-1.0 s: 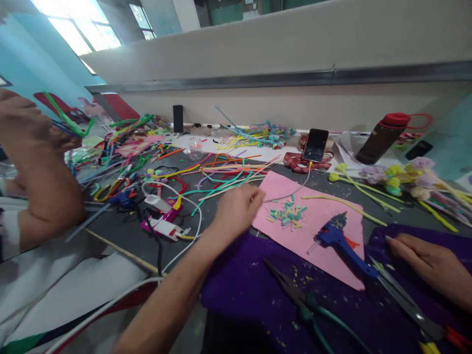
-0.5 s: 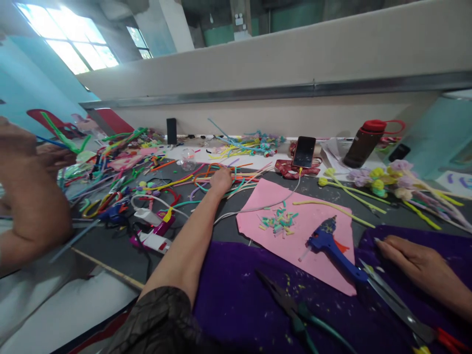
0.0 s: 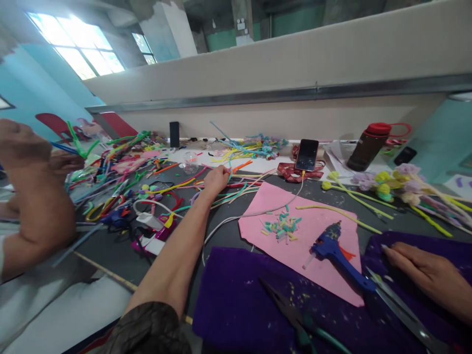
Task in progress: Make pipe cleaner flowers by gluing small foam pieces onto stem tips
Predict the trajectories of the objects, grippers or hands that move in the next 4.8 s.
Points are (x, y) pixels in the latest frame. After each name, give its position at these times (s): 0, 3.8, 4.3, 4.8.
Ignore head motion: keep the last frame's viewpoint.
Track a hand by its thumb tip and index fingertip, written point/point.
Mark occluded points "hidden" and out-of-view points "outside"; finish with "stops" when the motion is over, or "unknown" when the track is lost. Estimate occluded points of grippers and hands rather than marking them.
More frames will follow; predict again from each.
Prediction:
pale yellow pipe cleaner: hidden (240, 162) (244, 151) (250, 176)
left hand: (227, 174)/(226, 175) (240, 166)/(241, 167) (244, 144)/(244, 146) (267, 161)/(266, 163)

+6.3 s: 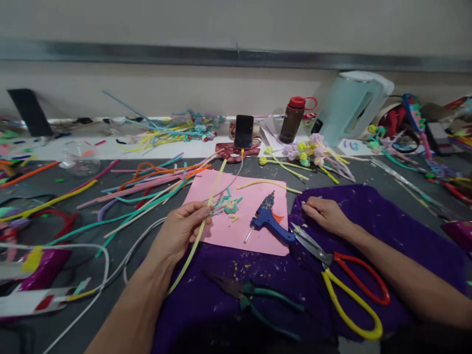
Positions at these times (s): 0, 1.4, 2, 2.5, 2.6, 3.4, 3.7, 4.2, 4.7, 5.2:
pale yellow pipe cleaner: (204, 223) (210, 270) (211, 270) (211, 269) (211, 268) (230, 272) (229, 270) (228, 262) (223, 258) (225, 258)
blue hot glue gun: (265, 217) (265, 217) (265, 220) (273, 217) (283, 215) (302, 197) (303, 197) (302, 197) (297, 225) (288, 210)
left hand: (212, 210)/(212, 211) (235, 237)/(231, 240) (236, 239)/(230, 243) (234, 237)/(230, 240) (234, 235)/(230, 238) (250, 246)/(245, 251) (249, 245)/(245, 244) (244, 242)/(242, 241) (235, 238)/(235, 238) (237, 239)/(237, 239)
right hand: (304, 209)/(313, 217) (304, 204)/(309, 213) (271, 227)/(278, 222) (281, 232)/(287, 228) (287, 226)/(293, 225) (311, 203)/(304, 208) (311, 208)/(303, 209) (307, 228)/(301, 213) (315, 256)/(304, 236) (307, 222)/(300, 213)

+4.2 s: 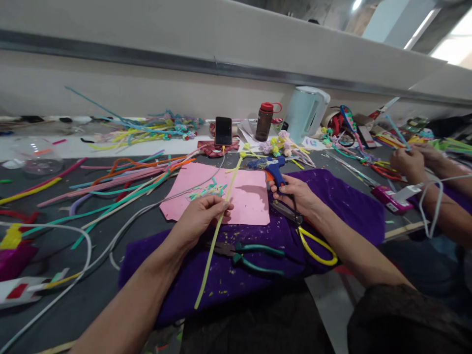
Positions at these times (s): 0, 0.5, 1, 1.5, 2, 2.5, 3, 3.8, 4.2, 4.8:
pale yellow pipe cleaner: (219, 224) (214, 220) (216, 220) (217, 220) (217, 223) (217, 221) (213, 221) (206, 221) (201, 209) (239, 265)
blue hot glue gun: (274, 170) (267, 192) (264, 186) (262, 188) stops
scissors with red and yellow handles: (298, 220) (298, 220) (298, 220) (298, 220) (298, 219) (329, 212) (327, 195) (283, 176) (279, 178) (284, 180)
left hand: (232, 205)/(229, 209) (224, 200)/(223, 206) (226, 202)/(225, 206) (226, 202)/(225, 207) (229, 204)/(228, 208) (228, 204)/(226, 207) (220, 201)/(220, 203) (223, 197)/(226, 204) (211, 187)/(210, 190) (252, 244)/(253, 242)
right hand: (280, 193)/(274, 182) (286, 208)/(278, 198) (279, 191)/(275, 187) (277, 189)/(271, 188) (321, 232)/(312, 220) (357, 217)/(345, 200) (342, 228)/(334, 199) (273, 187)/(271, 165) (271, 194)/(268, 170) (274, 202)/(270, 178)

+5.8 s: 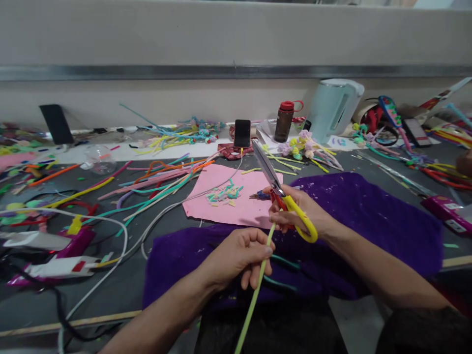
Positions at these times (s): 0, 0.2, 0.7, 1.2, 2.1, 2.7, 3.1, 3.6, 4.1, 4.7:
pale yellow pipe cleaner: (257, 290) (240, 267) (241, 258) (235, 267) (233, 276) (233, 281) (228, 286) (236, 285) stops
scissors with red and yellow handles: (281, 194) (290, 189) (299, 215) (289, 219) (274, 221) (269, 216) (272, 216) (273, 228) (270, 226) (271, 216)
left hand: (275, 250)/(273, 253) (258, 224)/(254, 231) (253, 215)/(256, 205) (248, 218)/(251, 204) (252, 229)/(257, 214) (252, 229)/(247, 241) (251, 232)/(247, 241) (251, 221)/(252, 225) (252, 225)/(254, 226) (254, 229)/(249, 243)
right hand: (270, 218)/(266, 194) (282, 210)/(278, 189) (301, 235)/(294, 220) (288, 240)/(286, 224) (275, 235)/(280, 237) (270, 226)/(278, 231) (273, 225)/(282, 232) (272, 250)/(275, 236) (269, 242)/(276, 242) (274, 229)/(279, 229)

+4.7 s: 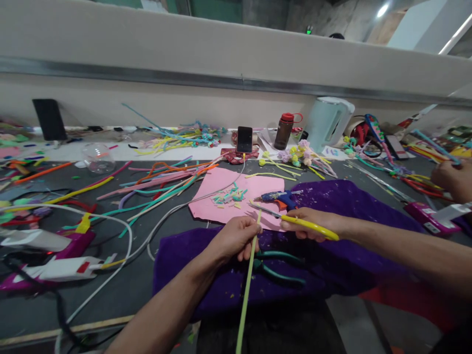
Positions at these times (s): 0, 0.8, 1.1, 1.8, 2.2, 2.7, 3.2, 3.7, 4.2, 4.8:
pale yellow pipe cleaner: (249, 282) (250, 280) (248, 281) (248, 281) (251, 280) (251, 282) (250, 272) (251, 272) (250, 265) (252, 257)
scissors with red and yellow handles: (280, 216) (281, 225) (279, 220) (288, 215) (279, 226) (276, 224) (278, 216) (282, 226) (277, 222) (287, 220)
left hand: (264, 228)/(259, 241) (264, 223)/(265, 222) (265, 224)/(263, 230) (264, 222)/(260, 228) (263, 220)/(263, 223) (264, 221)/(261, 226) (264, 225)/(259, 236) (264, 221)/(262, 224) (265, 225)/(261, 234) (262, 220)/(258, 229)
right hand: (283, 227)/(285, 229) (282, 240)/(282, 239) (279, 231)/(283, 236) (291, 227)/(297, 233) (279, 241)/(281, 239) (277, 235)/(281, 238) (281, 225)/(284, 228) (283, 242)/(282, 237) (279, 234)/(281, 235) (290, 234)/(293, 236)

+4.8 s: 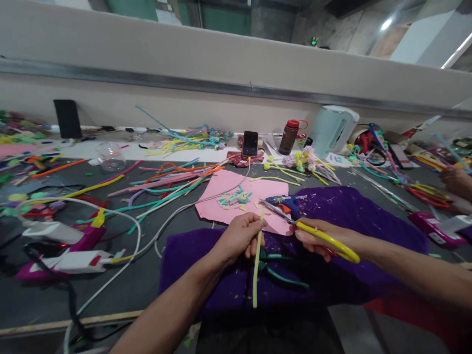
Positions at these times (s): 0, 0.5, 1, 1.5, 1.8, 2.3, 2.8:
scissors with red and yellow handles: (292, 222) (283, 230) (285, 225) (287, 234) (284, 229) (287, 222) (285, 234)
right hand: (295, 236)/(298, 239) (283, 241)/(287, 245) (287, 234)/(292, 240) (288, 252)/(290, 251) (284, 242)/(289, 246) (292, 230)/(295, 238) (287, 249)/(287, 248)

